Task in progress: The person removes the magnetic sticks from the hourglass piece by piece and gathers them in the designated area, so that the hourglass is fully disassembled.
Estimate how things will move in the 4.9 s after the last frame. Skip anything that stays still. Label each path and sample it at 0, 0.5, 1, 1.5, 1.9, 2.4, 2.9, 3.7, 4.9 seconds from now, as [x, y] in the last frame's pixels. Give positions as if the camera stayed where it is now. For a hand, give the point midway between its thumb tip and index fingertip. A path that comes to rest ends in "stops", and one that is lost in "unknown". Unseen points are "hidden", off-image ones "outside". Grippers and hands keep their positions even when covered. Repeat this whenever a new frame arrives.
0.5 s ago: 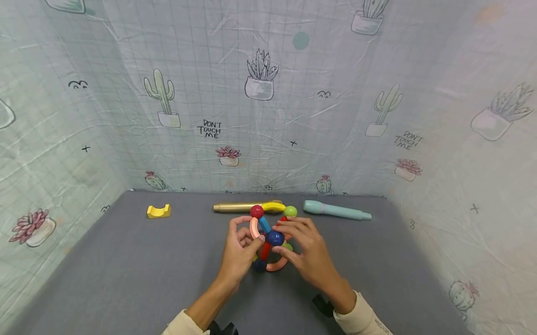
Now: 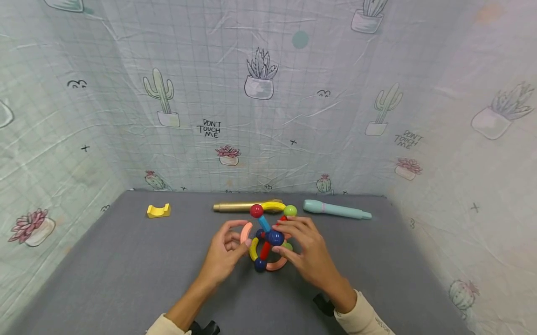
pink curved magnetic stick: [245, 233] [204, 242] [143, 253] [121, 266] [119, 270] stops
dark blue magnetic ball: [276, 238] [276, 238] [276, 238] [276, 238] [276, 238] [276, 238] [271, 239] [259, 229] [172, 223]
left hand: [247, 233] [205, 243] [145, 252] [121, 264] [125, 257] [209, 241] [275, 242] [261, 228] [172, 222]

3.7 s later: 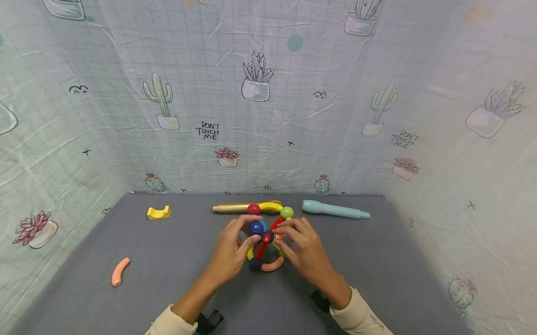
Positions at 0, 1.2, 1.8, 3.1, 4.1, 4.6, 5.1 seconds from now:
dark blue magnetic ball: [257, 229] [171, 224] stops
short red magnetic stick: [267, 238] [267, 238] [267, 238] [267, 238] [265, 240] [282, 239] [327, 238]
pink curved magnetic stick: [280, 234] [281, 233] [281, 234] [290, 227] stops
left hand: [259, 228] [172, 223] [175, 222] [264, 212] stops
right hand: [272, 240] [273, 240] [273, 240] [273, 241] [259, 244] [282, 235] [328, 232]

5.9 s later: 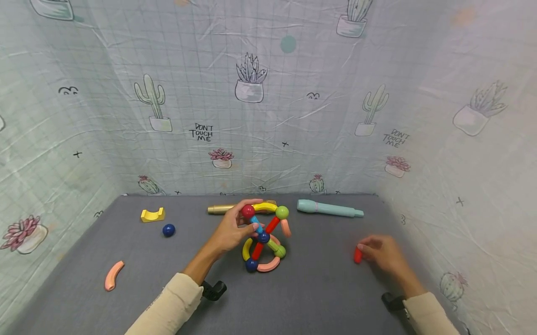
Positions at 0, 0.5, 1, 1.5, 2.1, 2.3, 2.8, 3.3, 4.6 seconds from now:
pink curved magnetic stick: [285, 228] [285, 228] [285, 228] [285, 228] [285, 228] [285, 228] [285, 228] [285, 231] [166, 255]
magnetic hourglass frame with ring base: [263, 253] [262, 254] [263, 254] [263, 255] [262, 253] [262, 253] [273, 258] hidden [262, 252]
left hand: [259, 214] [259, 214] [260, 215] [261, 213] [254, 212] [254, 214] [280, 232] [284, 230] [168, 254]
right hand: [358, 249] [341, 230] [291, 206] [269, 201] [269, 200] [271, 199] [271, 199] [269, 200] [266, 200]

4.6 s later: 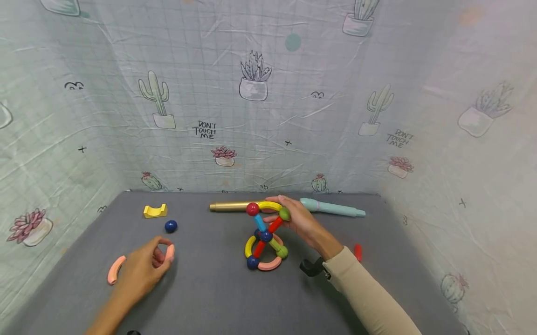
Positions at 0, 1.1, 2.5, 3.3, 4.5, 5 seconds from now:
pink curved magnetic stick: [169, 254] [140, 274] stops
red magnetic ball: [253, 208] [253, 208] [230, 208] [157, 220] [155, 227] [155, 227]
left hand: [171, 253] [230, 220] [232, 210] [156, 220] [236, 209] [263, 209]

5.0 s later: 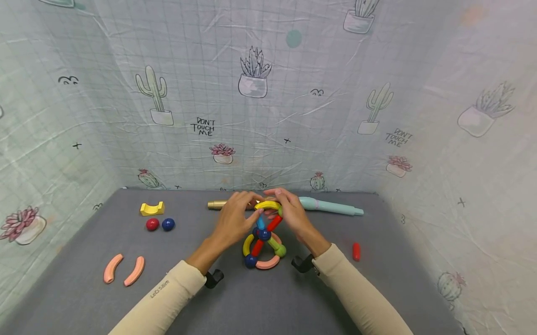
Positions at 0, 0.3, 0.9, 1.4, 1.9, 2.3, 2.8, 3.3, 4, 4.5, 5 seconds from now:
yellow curved magnetic stick: [268, 204] [266, 203] [262, 200] [227, 219] [180, 254] [162, 270] [159, 270] stops
green magnetic ball: [281, 211] [281, 211] [284, 209] [284, 208] [283, 208] [279, 207] [279, 207] [279, 206] [275, 204] [218, 202] [186, 216]
left hand: [262, 207] [262, 206] [255, 198] [220, 212] [177, 244] [163, 258] [188, 239] [253, 211] [273, 205] [218, 203] [184, 217]
right hand: [269, 192] [272, 200] [274, 208] [274, 208] [276, 207] [273, 207] [272, 213] [270, 215] [270, 216] stops

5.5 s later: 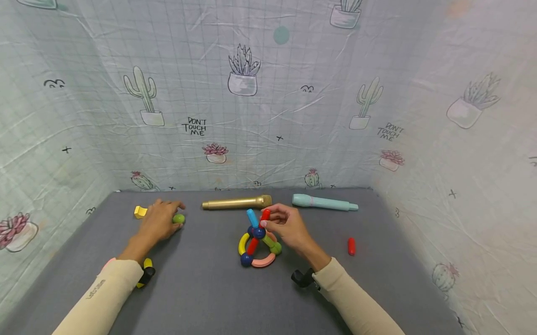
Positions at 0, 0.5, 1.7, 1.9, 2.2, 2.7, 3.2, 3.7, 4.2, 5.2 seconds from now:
short red magnetic stick: [265, 218] [265, 217] [293, 217] [311, 220] [333, 226] [333, 237] [334, 238] [336, 240] [336, 240] hidden
short light blue magnetic stick: [253, 218] [253, 218] [253, 218] [253, 218] [253, 218] [253, 218] [253, 218] [256, 218] [273, 216] [326, 235]
left hand: [183, 217] [229, 224] [260, 229] [260, 230] [260, 230] [257, 230] [256, 229] [257, 228] [259, 230] [261, 235]
right hand: [260, 219] [260, 220] [289, 217] [308, 220] [330, 227] [332, 237] [291, 224] [252, 218] [269, 212] [322, 230]

